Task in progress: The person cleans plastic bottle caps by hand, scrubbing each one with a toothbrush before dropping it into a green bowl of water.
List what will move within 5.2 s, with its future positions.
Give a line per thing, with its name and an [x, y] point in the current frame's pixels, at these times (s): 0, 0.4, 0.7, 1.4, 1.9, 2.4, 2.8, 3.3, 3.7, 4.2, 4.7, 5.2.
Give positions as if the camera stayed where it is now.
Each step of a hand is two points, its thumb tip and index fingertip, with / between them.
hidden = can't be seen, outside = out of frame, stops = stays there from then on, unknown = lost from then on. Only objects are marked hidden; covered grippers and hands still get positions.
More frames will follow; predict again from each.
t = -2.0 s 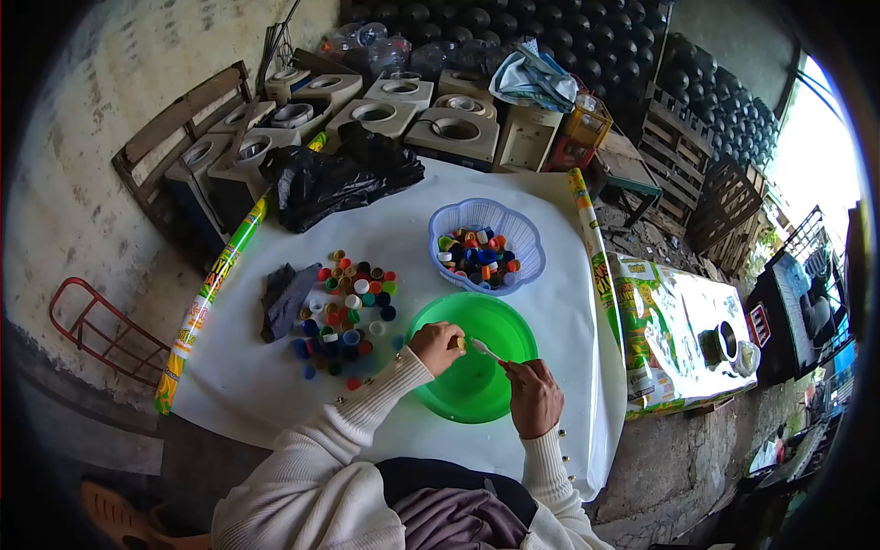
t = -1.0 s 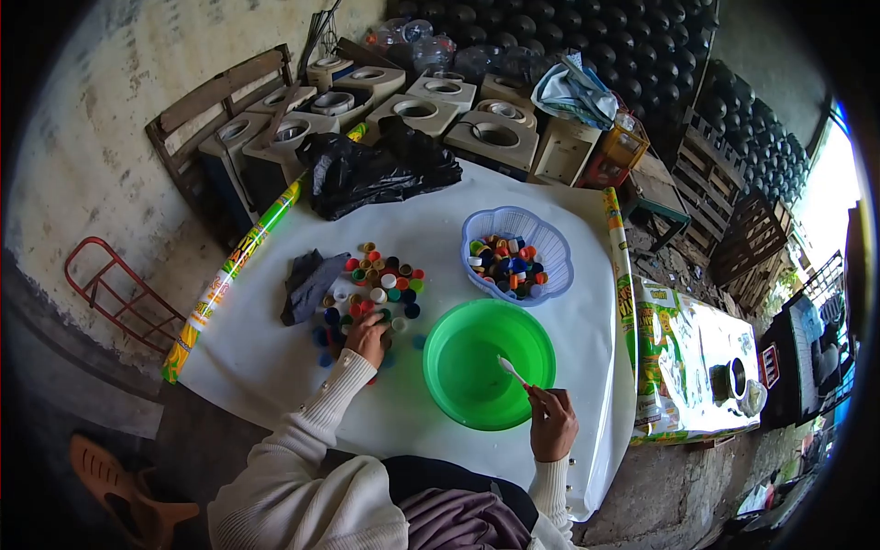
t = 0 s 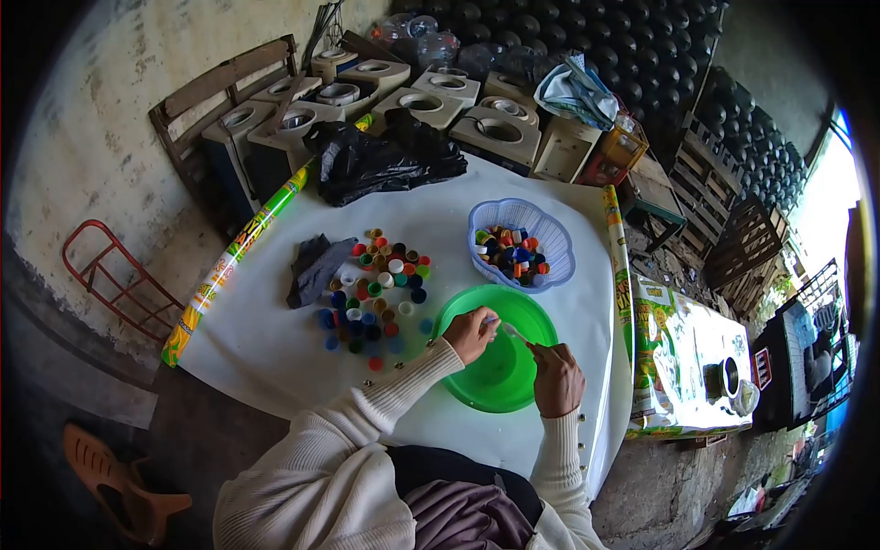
red and white toothbrush: [525, 341] [525, 353] [521, 354] [527, 348] [516, 338] [520, 338] [520, 355] [510, 354] [507, 348] [516, 344] [523, 346] [514, 339]
light blue bottle cap: [491, 320] [494, 336] [487, 334] [488, 335] [481, 331] [478, 328] [483, 332] [478, 341] [470, 341] [471, 338] [477, 341] [469, 337]
left hand: [493, 325]/[492, 320] [494, 339]/[497, 328] [491, 342]/[490, 326] [489, 342]/[489, 329] [487, 339]/[480, 322] [485, 338]/[477, 322] [484, 340]/[479, 327] [484, 355]/[482, 334] [473, 354]/[474, 334] [476, 351]/[476, 329] [481, 353]/[482, 329] [472, 346]/[470, 325]

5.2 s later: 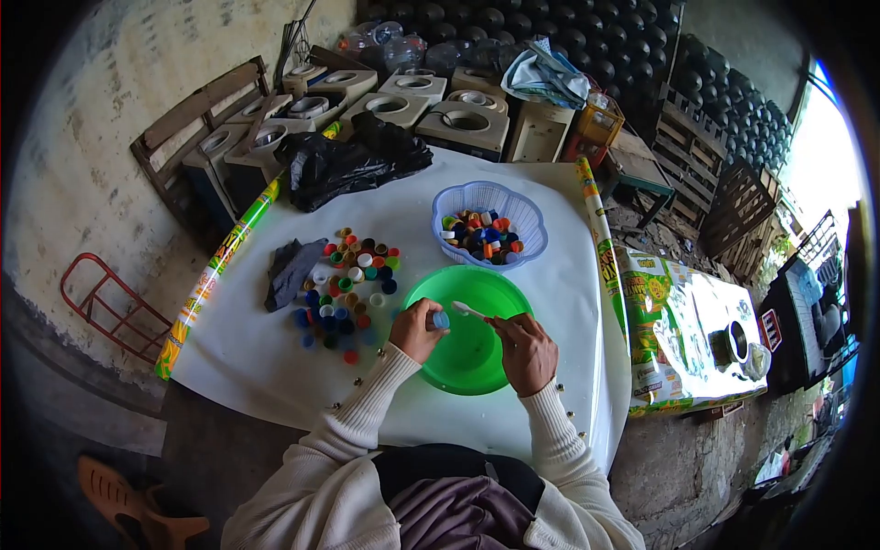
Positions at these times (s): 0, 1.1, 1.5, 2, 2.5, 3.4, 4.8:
red and white toothbrush: [481, 316] [489, 323] [473, 337] [480, 335] [484, 325] [486, 320] [487, 327]
left hand: [444, 330]/[438, 308] [449, 317]/[448, 305] [451, 334]/[446, 314] [452, 328]/[444, 315] [444, 305]/[453, 306] [445, 322]/[442, 306] [452, 306]/[458, 308]
right hand: [498, 329]/[496, 321] [505, 335]/[503, 327] [493, 349]/[491, 340] [497, 337]/[495, 332] [501, 340]/[501, 331] stops

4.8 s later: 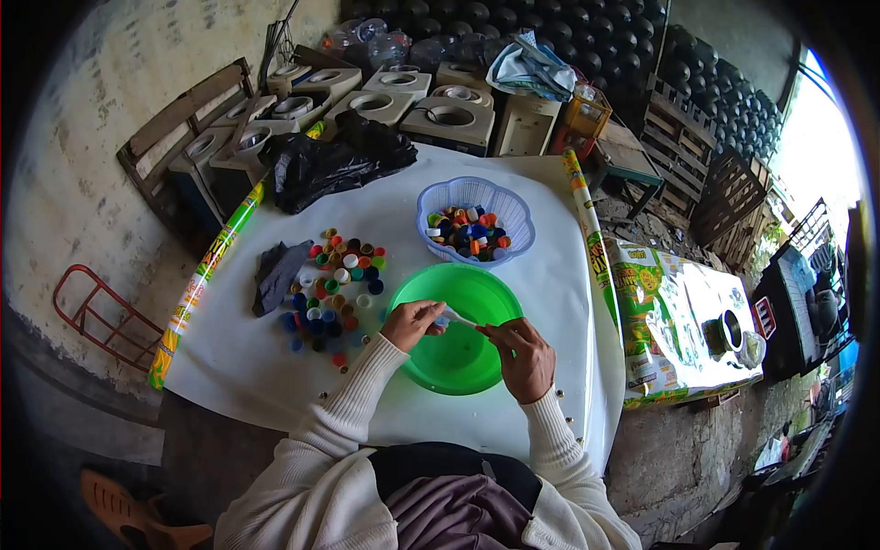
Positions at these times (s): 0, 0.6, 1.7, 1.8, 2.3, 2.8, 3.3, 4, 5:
red and white toothbrush: [474, 326] [478, 326] [502, 357] [502, 358] [503, 359] [502, 359] [498, 356] [501, 342] [442, 303]
light blue bottle cap: [440, 320] [444, 319] [473, 245] [468, 242] [442, 231] stops
handful of mixed-color bottle caps: hidden hidden hidden hidden hidden hidden [338, 274] [388, 286] [409, 341]
white bottle cap: hidden hidden hidden hidden hidden hidden hidden [414, 291] [409, 313]
left hand: [439, 305]/[445, 306] [443, 306]/[446, 306] [475, 256]/[477, 235] [472, 238]/[471, 213] [351, 277]/[345, 259] [366, 278]/[352, 246] [357, 282]/[356, 264] [428, 300]/[424, 286] [415, 205]/[426, 202]
right hand: [492, 336]/[489, 327] [492, 338]/[489, 329] [516, 375]/[519, 367] [515, 375]/[519, 366] [515, 376]/[518, 368] [512, 375]/[516, 366] [509, 373]/[513, 365] [513, 358]/[517, 348] [412, 335]/[423, 317]

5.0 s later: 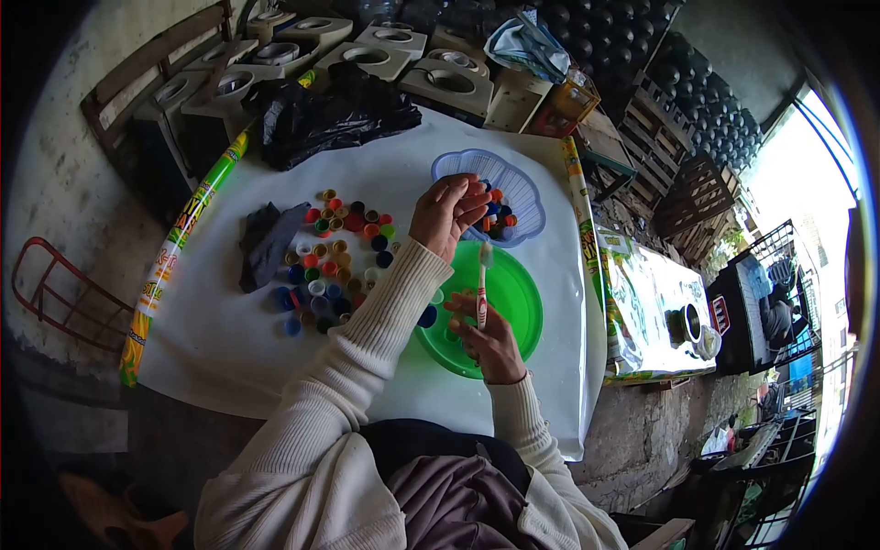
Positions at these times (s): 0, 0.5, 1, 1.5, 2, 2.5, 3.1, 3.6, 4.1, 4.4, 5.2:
red and white toothbrush: [481, 287] [516, 280] [496, 298] [489, 301] [493, 306] [495, 313] [513, 313] [514, 315] [499, 321] stops
white bottle cap: [436, 296] [436, 296] [442, 295] [448, 294] [454, 294] [464, 292] stops
left hand: [463, 181]/[473, 179] [460, 207]/[471, 210] [432, 304]/[438, 303] [448, 315]/[450, 300] [452, 306]/[454, 284] [458, 291]/[467, 285] [466, 304]/[467, 294] [466, 306]/[466, 295] stops
right hand: [452, 321]/[455, 299] [494, 317]/[504, 295] [510, 315]/[506, 300] [504, 313]/[503, 313] [503, 315]/[506, 310] [506, 336]/[506, 324] [526, 334]/[529, 324] [523, 337]/[524, 328] [517, 341]/[518, 330] stops

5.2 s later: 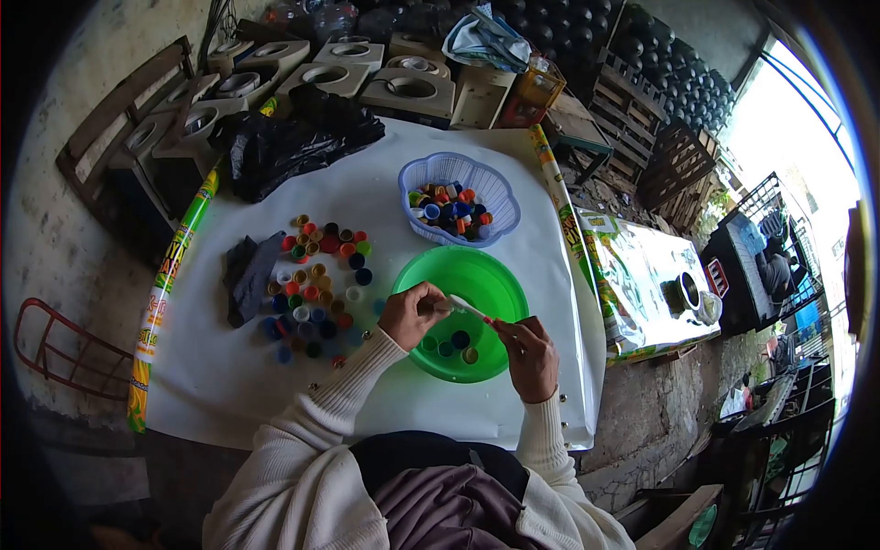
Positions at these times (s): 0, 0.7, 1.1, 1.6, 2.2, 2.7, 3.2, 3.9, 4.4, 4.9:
red and white toothbrush: [483, 318] [474, 321] [490, 310] [477, 311] [488, 306] [485, 310] [472, 317] [485, 298] [496, 293] [487, 292]
left hand: [448, 313]/[439, 303] [449, 311]/[441, 304] [449, 311]/[441, 301] [447, 310]/[441, 300] [447, 308]/[440, 298] [441, 304]/[435, 293] stops
right hand: [502, 333]/[501, 324] [491, 328]/[485, 321] [508, 328]/[508, 318] [493, 323]/[488, 315] [505, 322]/[502, 312] [502, 325]/[501, 316] [492, 326]/[484, 316] [503, 310]/[493, 300] [515, 311]/[511, 302] [505, 303]/[498, 295]

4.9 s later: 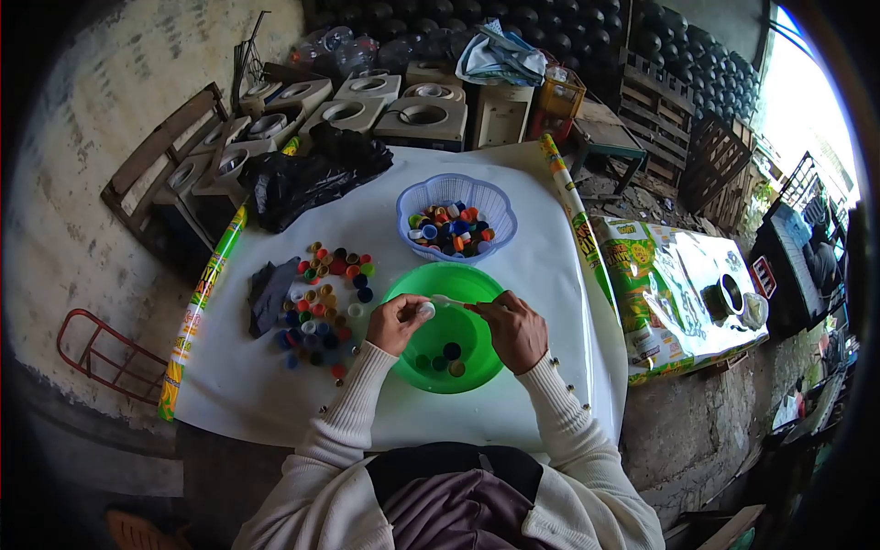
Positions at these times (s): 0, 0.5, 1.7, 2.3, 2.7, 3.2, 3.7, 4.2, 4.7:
red and white toothbrush: [465, 305] [474, 307] [460, 329] [475, 316] [461, 315] [467, 318] [470, 314] [458, 325] [468, 322]
left hand: [427, 312]/[421, 303] [431, 314]/[429, 302] [427, 305]/[431, 300] [430, 323]/[426, 304] [410, 299]/[420, 301] [422, 311]/[422, 301] [430, 325]/[423, 304] [406, 300]/[410, 300] [425, 309]/[418, 298]
right hand: [485, 315]/[477, 307] [492, 322]/[489, 313] [487, 339]/[481, 330] [494, 328]/[490, 320] [485, 331]/[477, 318] [491, 333]/[485, 323] [490, 328]/[485, 320] [475, 349]/[467, 327] [493, 340]/[489, 328]

